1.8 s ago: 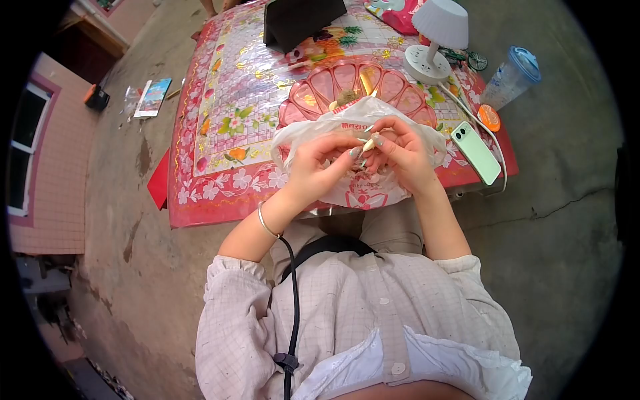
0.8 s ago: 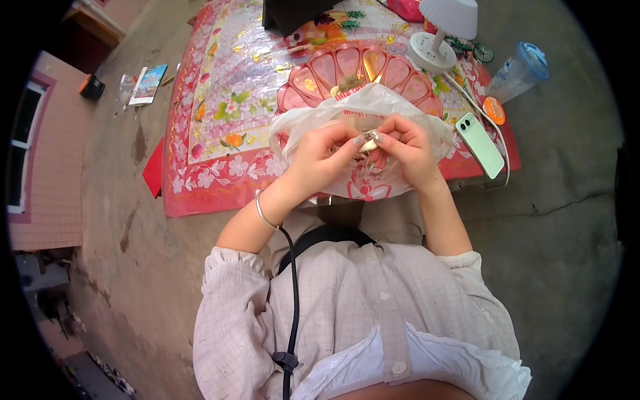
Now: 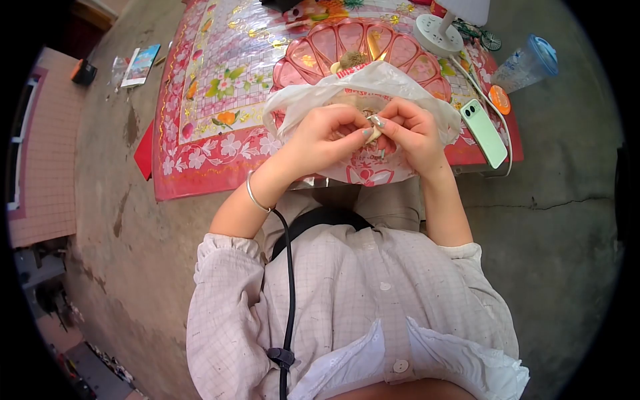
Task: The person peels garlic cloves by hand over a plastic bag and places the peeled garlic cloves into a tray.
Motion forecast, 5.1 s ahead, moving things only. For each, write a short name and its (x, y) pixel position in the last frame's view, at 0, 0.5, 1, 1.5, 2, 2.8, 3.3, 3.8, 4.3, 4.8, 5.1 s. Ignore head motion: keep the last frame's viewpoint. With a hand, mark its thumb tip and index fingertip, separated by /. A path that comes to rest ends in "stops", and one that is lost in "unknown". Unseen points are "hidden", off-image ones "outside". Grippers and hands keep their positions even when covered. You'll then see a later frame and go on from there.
small pale garlic clove: (373, 134) (372, 133) (369, 122) (370, 127) (373, 128) (370, 119) (370, 122) (371, 118) (370, 125) (366, 123) hidden
left hand: (364, 131)/(367, 130) (368, 132)/(368, 128) (362, 123)/(362, 114) (363, 128)/(361, 118) (362, 131)/(357, 123) (359, 128)/(356, 118) (360, 127)/(361, 117) (362, 125)/(363, 116) (364, 131)/(362, 124) (359, 120)/(367, 99) (352, 106)/(357, 101)
right hand: (381, 119)/(380, 123) (383, 119)/(379, 121) (388, 120)/(378, 113) (384, 127)/(380, 121) (389, 128)/(382, 118) (391, 125)/(383, 109) (380, 119)/(384, 104) (388, 113)/(386, 96) (381, 114)/(377, 98) (378, 122)/(376, 99) (395, 100)/(395, 87)

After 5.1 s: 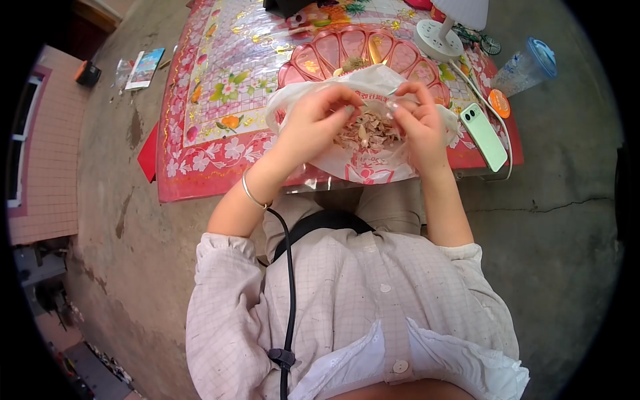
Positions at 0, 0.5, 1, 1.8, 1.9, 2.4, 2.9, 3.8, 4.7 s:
small pale garlic clove: hidden hidden hidden (375, 118) (373, 121) (368, 110) (356, 106) (362, 116) (366, 130)
left hand: (353, 111)/(358, 106) (359, 129)/(368, 123) (367, 126)/(372, 119) (375, 125)/(373, 108) (374, 129)/(371, 118) (364, 115)/(363, 109) (346, 99)/(352, 95) (352, 116)/(359, 103) (359, 121)/(362, 118)
right hand: (395, 104)/(395, 92) (398, 132)/(392, 121) (393, 146)/(387, 133) (389, 108)/(376, 119) (381, 111)/(374, 121) (380, 120)/(379, 125) (365, 136)/(371, 131) (380, 122)/(371, 127) (368, 132)/(365, 142)

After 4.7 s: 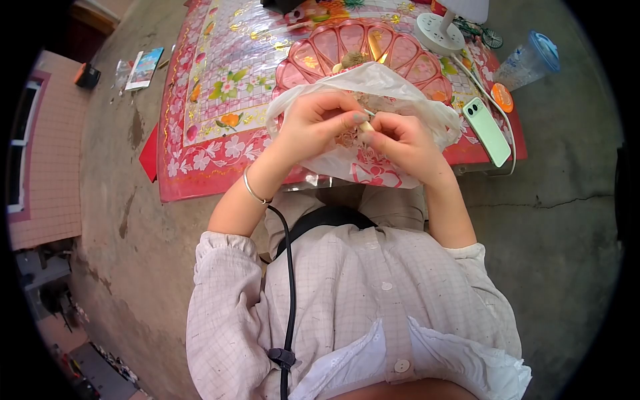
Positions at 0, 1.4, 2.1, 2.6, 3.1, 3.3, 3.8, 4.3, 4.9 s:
small pale garlic clove: (366, 126) (367, 135) (368, 120) (363, 124) (364, 127) (364, 126) (365, 129) (366, 137) (368, 141)
left hand: (359, 117)/(362, 114) (358, 125)/(362, 118) (351, 125)/(355, 112) (355, 129)/(341, 99) (360, 133)/(342, 105) (359, 132)/(339, 108) (358, 133)/(336, 116) (361, 137)/(346, 126) (361, 142)/(342, 132)
right hand: (369, 129)/(365, 139) (377, 132)/(369, 147) (381, 125)/(368, 124) (378, 125)/(377, 116) (371, 129)/(376, 120) (375, 129)/(381, 124) (387, 128)/(390, 115) (380, 133)/(373, 118) (382, 136)/(374, 126)

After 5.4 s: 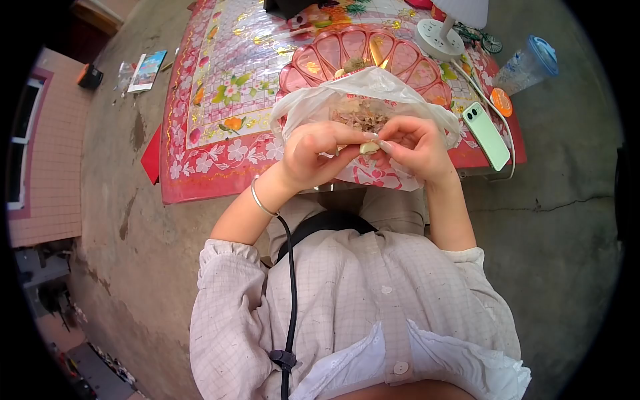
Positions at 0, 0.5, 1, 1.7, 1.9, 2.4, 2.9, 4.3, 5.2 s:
small pale garlic clove: (369, 148) (367, 148) (374, 143) (373, 130) (372, 128) (370, 125) (371, 126) hidden hidden
white plastic bag with red print: (365, 129) (365, 129) (365, 129) (365, 129) (365, 129) (365, 129) (365, 129) (361, 143) (368, 145)
brownish whole garlic bulb: hidden hidden hidden hidden hidden hidden hidden (385, 101) (395, 83)
left hand: (360, 146)/(334, 145) (358, 147)/(337, 142) (360, 148)/(361, 147) (357, 150)/(359, 143) (358, 145)/(361, 139) (359, 141)/(358, 135) (361, 139)/(356, 134) (333, 49)/(333, 42) (359, 101)/(374, 92)
right hand: (381, 144)/(378, 138) (383, 153)/(378, 144) (376, 152)/(374, 148) (380, 128)/(376, 126) (380, 126)/(376, 128) (386, 118)/(379, 119) (380, 130)/(373, 122) (378, 129)/(383, 134) (371, 151)/(379, 152)

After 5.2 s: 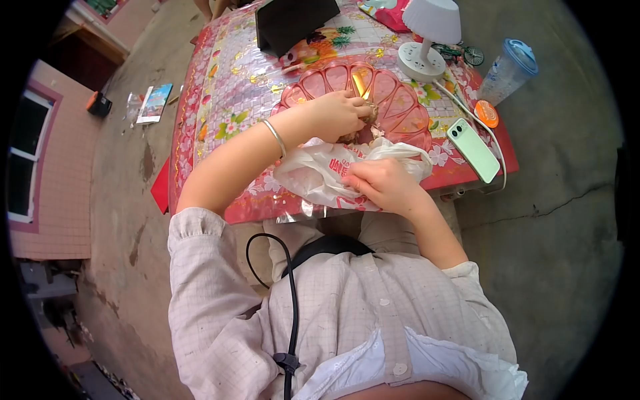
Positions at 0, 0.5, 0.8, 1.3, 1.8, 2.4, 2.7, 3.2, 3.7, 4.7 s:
brownish whole garlic bulb: (367, 114) (329, 79) (329, 100) (328, 137) (328, 137) (328, 137) (328, 137) (328, 137) hidden hidden
garlic piece with papery skin: (377, 131) (377, 131) (377, 131) (377, 131) (377, 131) (377, 131) (377, 131) (377, 131) (366, 135) (329, 80)
left hand: (342, 132)/(356, 123) (334, 95)/(338, 74) (337, 116)/(344, 94) (291, 138)/(297, 125) (301, 133)/(302, 125) (298, 154)/(308, 148) (297, 175)/(307, 172) (296, 129)/(302, 125) (348, 134)/(359, 129) (320, 72)/(337, 66)
right hand: (348, 178)/(356, 178) (354, 194)/(354, 193) (366, 212)/(372, 209) (340, 195)/(350, 194) (341, 203)/(359, 198) (342, 220)/(352, 202) (340, 216)/(349, 199) (336, 209)/(341, 187) (333, 225)/(330, 184) (357, 163)/(336, 156)

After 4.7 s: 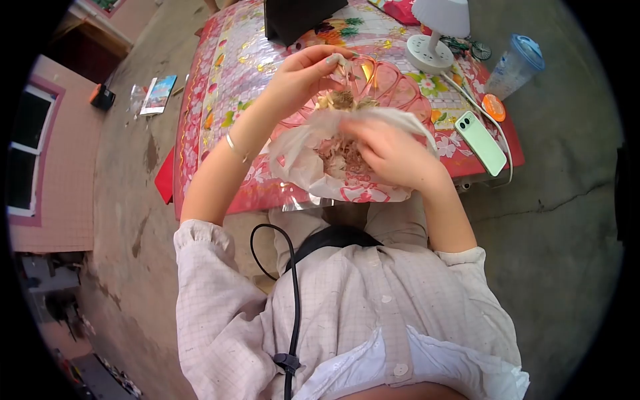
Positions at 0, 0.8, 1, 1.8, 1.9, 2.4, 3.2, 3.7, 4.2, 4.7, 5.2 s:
garlic piece with papery skin: (344, 63) (352, 149) (353, 141) (353, 144) (352, 146) (352, 143) (354, 139) (349, 135) (333, 140) (330, 154) (334, 143)
left hand: (334, 57)/(350, 52) (357, 167)/(354, 147) (358, 164)/(353, 133) (360, 153)/(347, 142) (359, 160)/(342, 146) (367, 160)/(347, 148) (370, 147)/(359, 125) (339, 129)/(345, 108) (338, 144)/(339, 131) (329, 144)/(335, 140) (338, 152)/(338, 120)
right hand: (368, 149)/(346, 142) (360, 150)/(358, 139) (364, 138)/(358, 133) (363, 140)/(366, 136) (359, 143)/(364, 145) (363, 137)/(367, 141) (372, 123)/(370, 134) (365, 125)/(354, 128) (351, 133)/(344, 141) (351, 147)/(350, 159) (353, 139)/(352, 152)

